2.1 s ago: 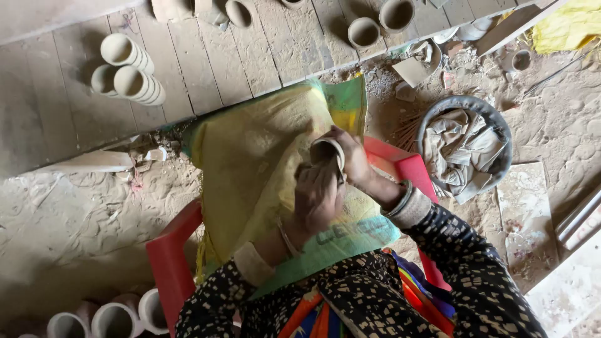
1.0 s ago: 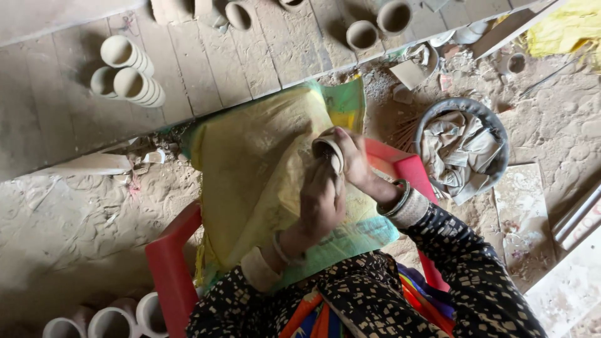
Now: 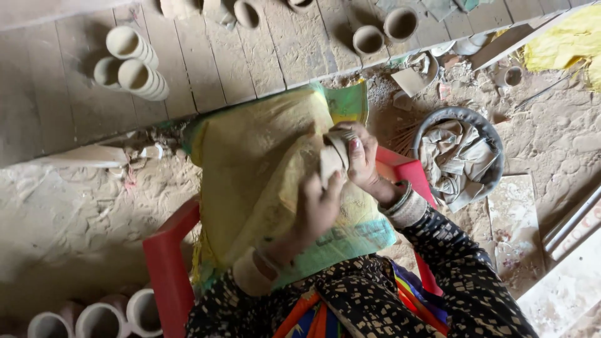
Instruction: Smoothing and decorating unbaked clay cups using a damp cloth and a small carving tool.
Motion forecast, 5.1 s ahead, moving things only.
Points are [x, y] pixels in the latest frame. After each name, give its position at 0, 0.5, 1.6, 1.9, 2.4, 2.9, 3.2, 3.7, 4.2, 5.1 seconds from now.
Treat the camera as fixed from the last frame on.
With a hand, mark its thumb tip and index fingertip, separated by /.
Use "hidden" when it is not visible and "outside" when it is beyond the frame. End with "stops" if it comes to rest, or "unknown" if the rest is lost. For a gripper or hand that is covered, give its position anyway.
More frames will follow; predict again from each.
small ribbed clay cup: [342, 145] [328, 164] [345, 123] [306, 162] [352, 140] [344, 137] [348, 147] [326, 150] [321, 164] [310, 170]
worn beige sanding cloth: [331, 163] [314, 167] [288, 158] [293, 174] [273, 162] [277, 161] [277, 162] [281, 153] [313, 156] [292, 150]
left hand: [335, 174]/[342, 172] [323, 172]/[324, 163] [259, 154]/[274, 138] [278, 158]/[296, 149] [247, 160]/[260, 143] [255, 168]/[266, 152] [254, 164]/[270, 149] [282, 167]/[288, 165] [325, 172]/[310, 137] [293, 164]/[292, 142]
right hand: [353, 140]/[335, 130] [336, 143]/[322, 154] [334, 149]/[332, 142] [303, 182]/[300, 169] [359, 112]/[328, 128] [357, 115]/[325, 127] [356, 121]/[336, 125] [340, 122]/[322, 132] [327, 145]/[310, 150] [310, 163]/[307, 158]

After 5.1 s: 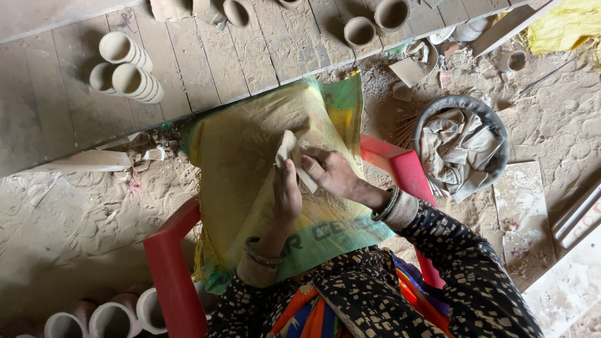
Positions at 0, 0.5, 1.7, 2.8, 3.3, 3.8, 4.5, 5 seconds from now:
small ribbed clay cup: [305, 169] [312, 171] hidden hidden [315, 179] [309, 173] hidden hidden
worn beige sanding cloth: [286, 150] [280, 164] [272, 161] [278, 163] [297, 142] [303, 151] [304, 147] [277, 162]
left hand: [287, 164]/[286, 142] [324, 198]/[321, 168] [309, 182]/[315, 157] [301, 176]/[301, 147] [309, 160]/[304, 136] [295, 165]/[302, 142] [302, 164]/[313, 148] [313, 177]/[321, 155]
right hand: [304, 162]/[302, 157] [305, 179]/[298, 173] [308, 171]/[306, 180] [307, 181]/[304, 180] [317, 162]/[315, 150] [305, 172]/[311, 165] [308, 172]/[315, 177] [305, 178]/[304, 165]

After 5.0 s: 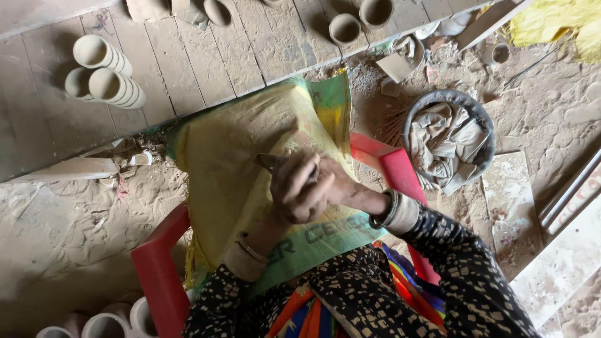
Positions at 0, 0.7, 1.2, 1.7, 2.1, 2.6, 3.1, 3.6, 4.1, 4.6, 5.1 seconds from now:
small ribbed clay cup: hidden hidden [311, 135] [298, 140] [283, 155] [286, 159] [336, 145] [328, 145] [327, 150] stops
worn beige sanding cloth: [269, 162] [274, 167] [253, 169] [259, 166] [274, 175] [275, 180] [265, 174] [262, 175] [284, 163] [271, 161] [268, 165]
left hand: [307, 176]/[314, 154] [307, 163]/[312, 145] [222, 149]/[235, 127] [228, 159]/[240, 134] [244, 157]/[259, 139] [243, 155]/[265, 134] [231, 159]/[255, 138] [248, 158]/[255, 146] [289, 156]/[289, 143] [311, 166]/[309, 151] [314, 168]/[313, 153]
right hand: [299, 176]/[297, 164] [301, 175]/[300, 169] [302, 156]/[314, 121] [311, 148]/[301, 145] [289, 170]/[287, 159] [287, 180]/[279, 159] [336, 115]/[314, 142] [334, 118]/[315, 128] [339, 114]/[309, 136] [333, 121]/[322, 141] [336, 127]/[322, 136]

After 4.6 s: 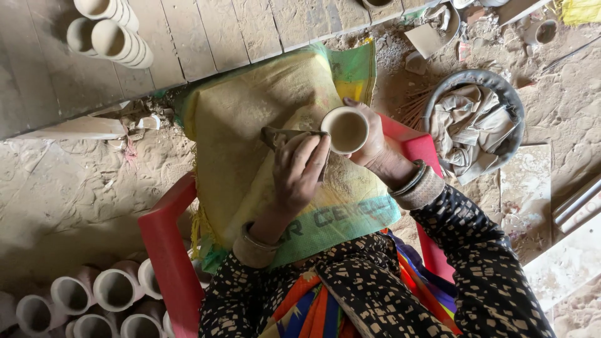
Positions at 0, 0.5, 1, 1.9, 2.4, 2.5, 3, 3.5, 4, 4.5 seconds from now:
small ribbed clay cup: [345, 131] [346, 133] [344, 132] [345, 132] [346, 128] [344, 129] [347, 127] [334, 115] [313, 124] [307, 126]
worn beige sanding cloth: [282, 141] [277, 145] [276, 147] [272, 139] [291, 149] [302, 157] [289, 146] [286, 144] [286, 143] [273, 143]
left hand: [324, 148]/[323, 133] [327, 150]/[327, 135] [321, 151]/[326, 132] [276, 139]/[278, 124] [297, 148]/[299, 130] [311, 150]/[312, 133] [301, 148]/[307, 137] [292, 143]/[293, 124] [290, 143]/[288, 122] [280, 143]/[277, 123]
right hand: [350, 100]/[337, 121] [353, 107]/[337, 115] [358, 107]/[337, 116] [356, 102]/[326, 115] [359, 101]/[328, 113] [357, 100]/[328, 111] [366, 96]/[336, 104] [359, 85]/[315, 95] [338, 103]/[318, 108] [331, 129]/[318, 126]

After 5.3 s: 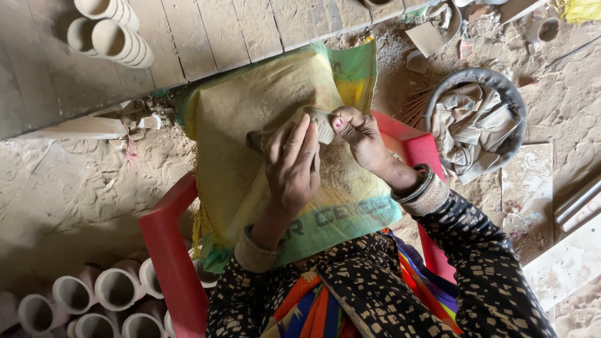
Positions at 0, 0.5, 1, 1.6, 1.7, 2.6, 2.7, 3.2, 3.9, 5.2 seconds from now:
worn beige sanding cloth: [264, 141] [264, 140] [284, 135] [278, 132] [280, 134] [283, 135] [278, 141] [256, 147] [268, 161] [285, 143]
left hand: [313, 148]/[310, 124] [310, 138]/[307, 119] [284, 135]/[298, 125] [278, 141]/[286, 125] [280, 141]/[288, 122] [282, 142]/[290, 128] [283, 144]/[285, 123] [305, 139]/[304, 118] [310, 136]/[305, 118] [289, 148]/[298, 148]
right hand: [335, 122]/[331, 128] [331, 124]/[328, 133] [337, 124]/[320, 108] [348, 108]/[323, 104] [347, 110]/[324, 103] [326, 139]/[322, 117] [326, 139]/[323, 120] [325, 139]/[320, 126] [326, 138]/[323, 132] [329, 152]/[325, 133]

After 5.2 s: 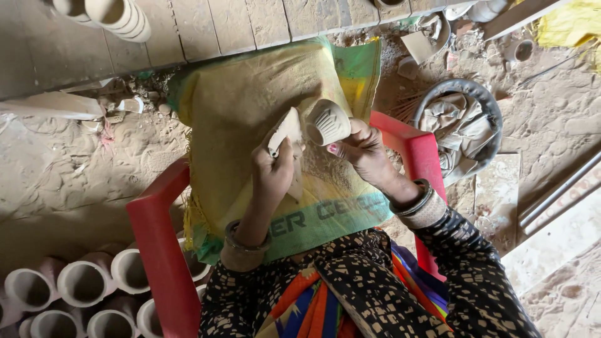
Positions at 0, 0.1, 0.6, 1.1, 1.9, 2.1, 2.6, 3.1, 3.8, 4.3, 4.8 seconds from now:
small ribbed clay cup: [327, 123] [327, 126] [330, 130] [336, 124] [328, 131] [327, 130] [330, 129] [329, 135] [327, 122] stops
worn beige sanding cloth: [286, 138] [288, 136] [302, 143] [288, 135] [293, 128] [294, 137] [315, 128] [294, 139] [291, 132] [297, 135] [300, 143]
left hand: [290, 143]/[299, 144] [290, 142]/[298, 135] [306, 147]/[306, 120] [336, 149]/[331, 120] [301, 130]/[302, 101] [299, 139]/[298, 107] [331, 137]/[329, 107] [283, 120]/[295, 106] [286, 131]/[299, 122] [297, 139]/[307, 129] [304, 144]/[301, 120]
right hand: [332, 149]/[329, 130] [332, 150]/[329, 131] [344, 149]/[334, 126] [350, 132]/[336, 120] [354, 126]/[329, 118] [357, 122]/[332, 118] [342, 131]/[335, 130] [355, 120]/[333, 118] [346, 130]/[334, 116] [350, 127]/[336, 114] [334, 153]/[333, 135]

